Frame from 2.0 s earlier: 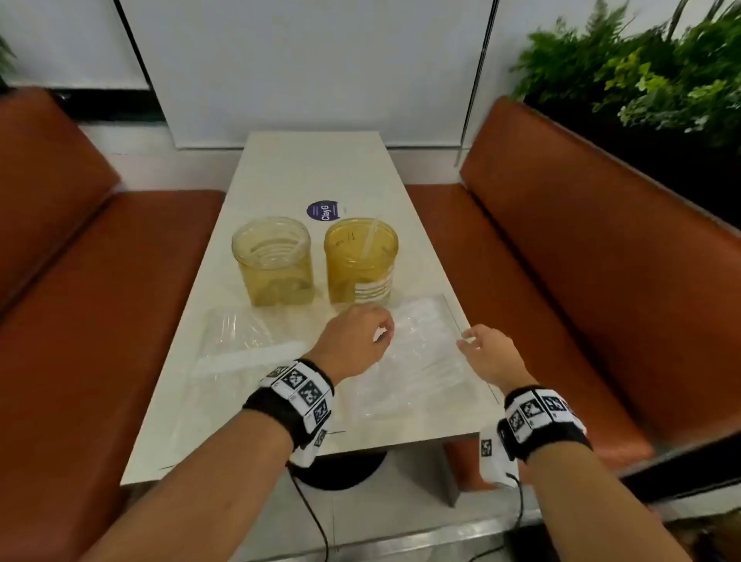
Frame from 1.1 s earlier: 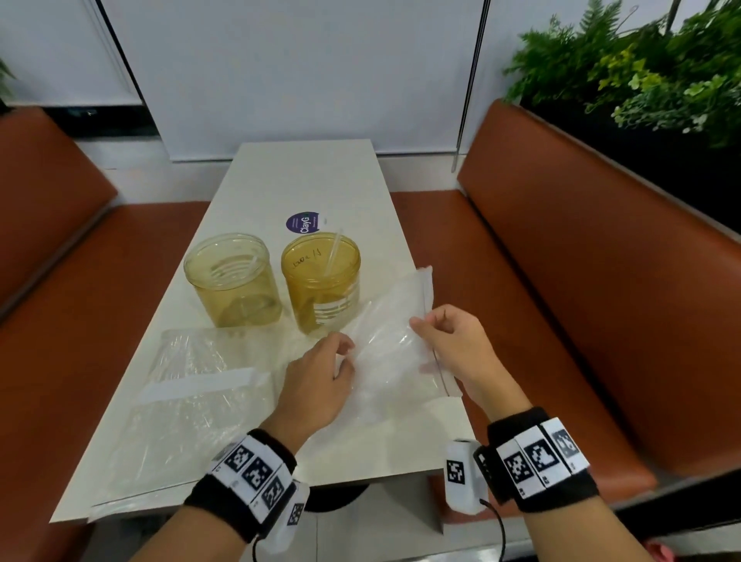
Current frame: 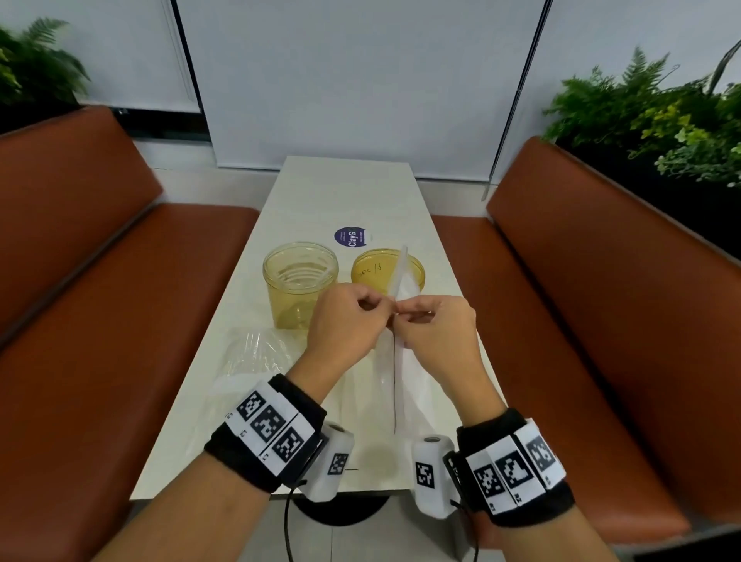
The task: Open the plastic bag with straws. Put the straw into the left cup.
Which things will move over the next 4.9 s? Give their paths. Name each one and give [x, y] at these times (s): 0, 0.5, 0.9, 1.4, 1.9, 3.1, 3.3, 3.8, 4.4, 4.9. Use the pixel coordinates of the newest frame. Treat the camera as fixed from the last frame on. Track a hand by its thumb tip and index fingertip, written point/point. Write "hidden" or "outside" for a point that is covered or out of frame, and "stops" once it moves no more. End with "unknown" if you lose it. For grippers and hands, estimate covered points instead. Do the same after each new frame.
clear zip plastic bag: [397, 353] [402, 362] [402, 367] [412, 369] [416, 366] [398, 372] [392, 371] [395, 367] [382, 369] [373, 378]
bunch of wrapped straws: hidden hidden hidden hidden hidden hidden hidden hidden [363, 277] [369, 216]
left hand: [388, 299]/[395, 309] [388, 303]/[397, 318] [393, 302]/[403, 314] [392, 308]/[391, 320] [404, 322]/[392, 307] [347, 319]/[371, 280] [380, 322]/[369, 281] [402, 298]/[382, 280] [380, 319]/[379, 292] [386, 327]/[355, 299]
right hand: [393, 316]/[392, 308] [398, 319]/[393, 329] [400, 311]/[397, 326] [417, 308]/[422, 323] [435, 303]/[436, 313] [372, 313]/[386, 300] [376, 302]/[385, 302] [344, 255]/[363, 225] [345, 261]/[359, 281] [354, 135]/[363, 155]

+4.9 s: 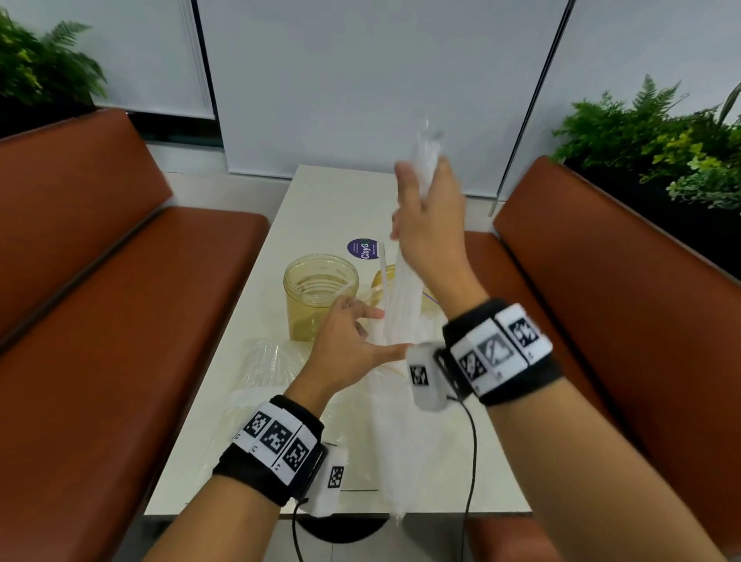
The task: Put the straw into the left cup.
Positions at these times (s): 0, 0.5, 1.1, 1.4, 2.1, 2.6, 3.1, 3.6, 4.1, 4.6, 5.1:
clear zip plastic bag: [405, 400] [392, 383] [372, 375] [374, 374] [392, 401] [387, 403] [384, 407] [396, 404] [409, 401] stops
bunch of wrapped straws: [411, 238] [351, 135] [334, 250] [333, 271] [318, 291] [311, 284] [318, 282] stops
bunch of wrapped straws: hidden hidden hidden hidden hidden hidden hidden hidden hidden [395, 324] [375, 303]
left hand: [417, 347]/[384, 317] [368, 324]/[366, 315] [351, 330]/[351, 321] [345, 327]/[348, 318] [342, 356]/[349, 353] [341, 353]/[347, 351] [334, 348]/[345, 340] [338, 342]/[355, 310] [368, 342]/[379, 305] [432, 354]/[384, 330] [396, 325]/[391, 314]
right hand: [401, 158]/[406, 177] [337, 49]/[342, 71] [315, 204]/[319, 210] [309, 228]/[327, 224] [333, 276]/[341, 268] [312, 256]/[321, 258] [313, 230]/[334, 249] [361, 269]/[375, 272] [386, 354]/[405, 329] [371, 282]/[379, 278] [347, 300]/[362, 323]

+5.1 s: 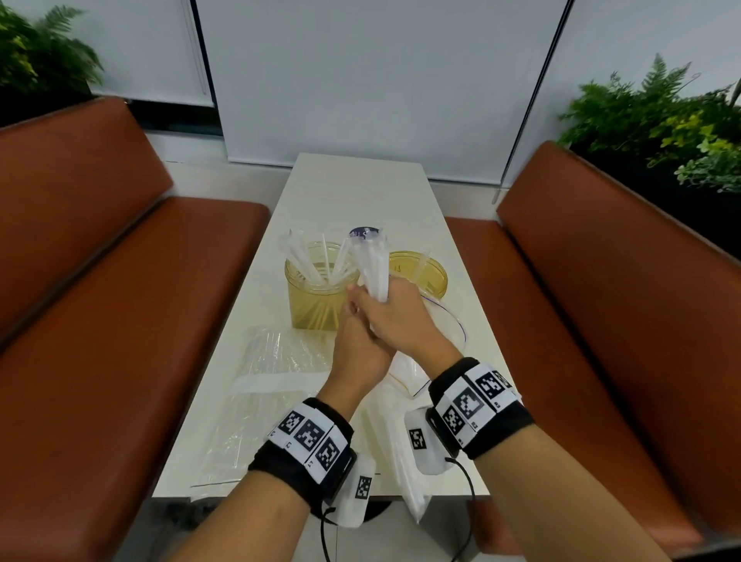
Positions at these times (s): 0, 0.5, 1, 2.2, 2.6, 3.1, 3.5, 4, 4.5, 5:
clear zip plastic bag: [405, 388] [398, 397] [386, 395] [385, 397] [393, 391] [409, 388] [414, 390] [396, 403] [389, 405] [378, 397]
bunch of wrapped straws: [375, 290] [359, 140] [322, 229] [312, 267] hidden hidden hidden hidden hidden hidden
bunch of wrapped straws: hidden hidden hidden hidden hidden hidden [423, 324] [394, 283] [343, 122] [324, 232]
left hand: [396, 311]/[392, 301] [380, 351]/[362, 327] [333, 365]/[338, 343] [321, 358]/[333, 329] [335, 331]/[352, 304] [364, 330]/[374, 299] [370, 346]/[374, 306] [332, 371]/[326, 326] [318, 376]/[320, 330] [315, 378]/[316, 332]
right hand: [347, 287]/[363, 310] [333, 91]/[332, 119] [288, 214]/[312, 198] [298, 257]/[308, 240] [378, 280]/[390, 275] [385, 336]/[416, 315] [410, 301]/[411, 305] [360, 225]/[372, 241] [338, 21]/[346, 52] [300, 187]/[317, 199]

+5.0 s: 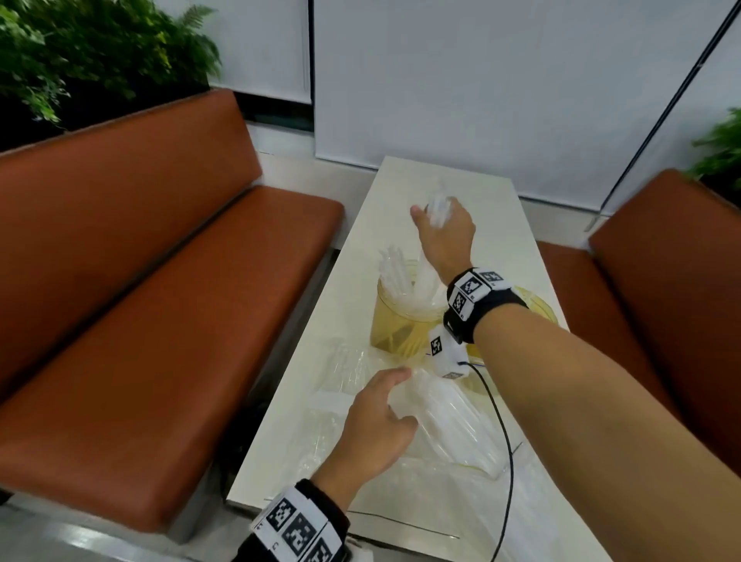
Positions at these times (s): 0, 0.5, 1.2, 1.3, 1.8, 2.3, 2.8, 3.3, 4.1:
clear zip plastic bag: [477, 458] [476, 451] [485, 442] [491, 445] [518, 445] [513, 452] [506, 450] [509, 448] [480, 448]
bunch of wrapped straws: [431, 255] [417, 280] hidden hidden hidden hidden hidden hidden hidden
bunch of wrapped straws: hidden hidden hidden hidden hidden hidden [488, 386] [530, 351] [443, 234]
left hand: [407, 418]/[411, 365] [408, 413]/[417, 363] [422, 399]/[425, 348] [431, 389]/[433, 339] [480, 382]/[482, 329] [471, 389]/[469, 334] [468, 393]/[470, 339] [469, 396]/[469, 342] [430, 401]/[430, 352]
right hand: [414, 205]/[430, 220] [423, 220]/[430, 199] [414, 227]/[417, 221] [435, 219]/[444, 230] [483, 379]/[495, 348] [497, 379]/[499, 355] [479, 372]/[494, 364] [506, 300]/[508, 308] [437, 181]/[439, 191]

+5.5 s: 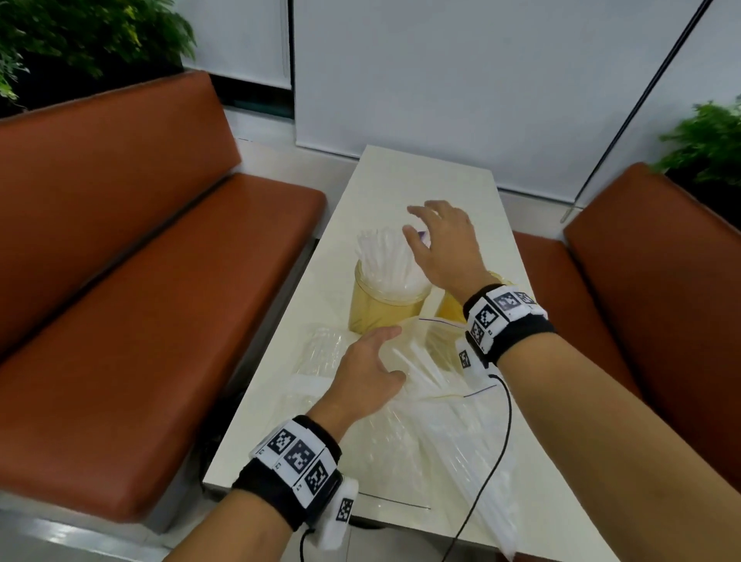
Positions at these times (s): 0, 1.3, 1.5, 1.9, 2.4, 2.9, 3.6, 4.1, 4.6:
clear zip plastic bag: [454, 417] [471, 428] [470, 428] [472, 432] [451, 431] [451, 424] [452, 417] stops
bunch of wrapped straws: hidden [467, 365] [478, 347] [484, 202] [416, 223] [406, 248] [390, 269] hidden hidden
left hand: [398, 372]/[398, 325] [424, 373]/[422, 320] [419, 375]/[419, 325] [404, 383]/[406, 335] [385, 398]/[391, 346] [386, 388]/[395, 339] [388, 384]/[396, 336] [388, 384]/[397, 335] [395, 377]/[401, 326]
right hand: [407, 227]/[410, 212] [452, 356]/[450, 351] [462, 304]/[456, 322] [457, 128]/[472, 159] [408, 179]/[407, 193] [450, 159]/[417, 182] [388, 222]/[381, 228] [375, 216]/[380, 190] [411, 207]/[409, 209]

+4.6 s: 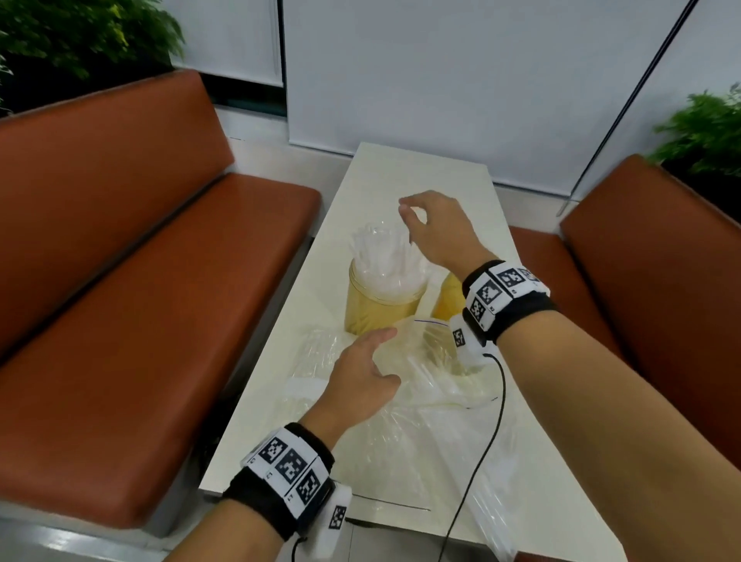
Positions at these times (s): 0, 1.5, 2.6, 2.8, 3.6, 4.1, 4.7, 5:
clear zip plastic bag: [454, 417] [492, 398] [366, 392] [358, 393] [341, 391] [340, 388] [337, 392] [352, 387]
bunch of wrapped straws: hidden [479, 394] [507, 161] [427, 195] [379, 255] [375, 265] hidden hidden
left hand: [391, 378]/[396, 326] [420, 330]/[437, 319] [285, 378]/[297, 385] [276, 381]/[286, 390] [255, 365]/[267, 372] [253, 364]/[265, 369] [246, 369]/[257, 375] [272, 347]/[282, 361]
right hand: [403, 205]/[402, 207] [459, 394]/[466, 408] [516, 110]/[514, 110] [419, 153]/[416, 155] [395, 215]/[402, 246] [375, 235]/[368, 228] [370, 239]/[379, 216] [385, 227]/[394, 253]

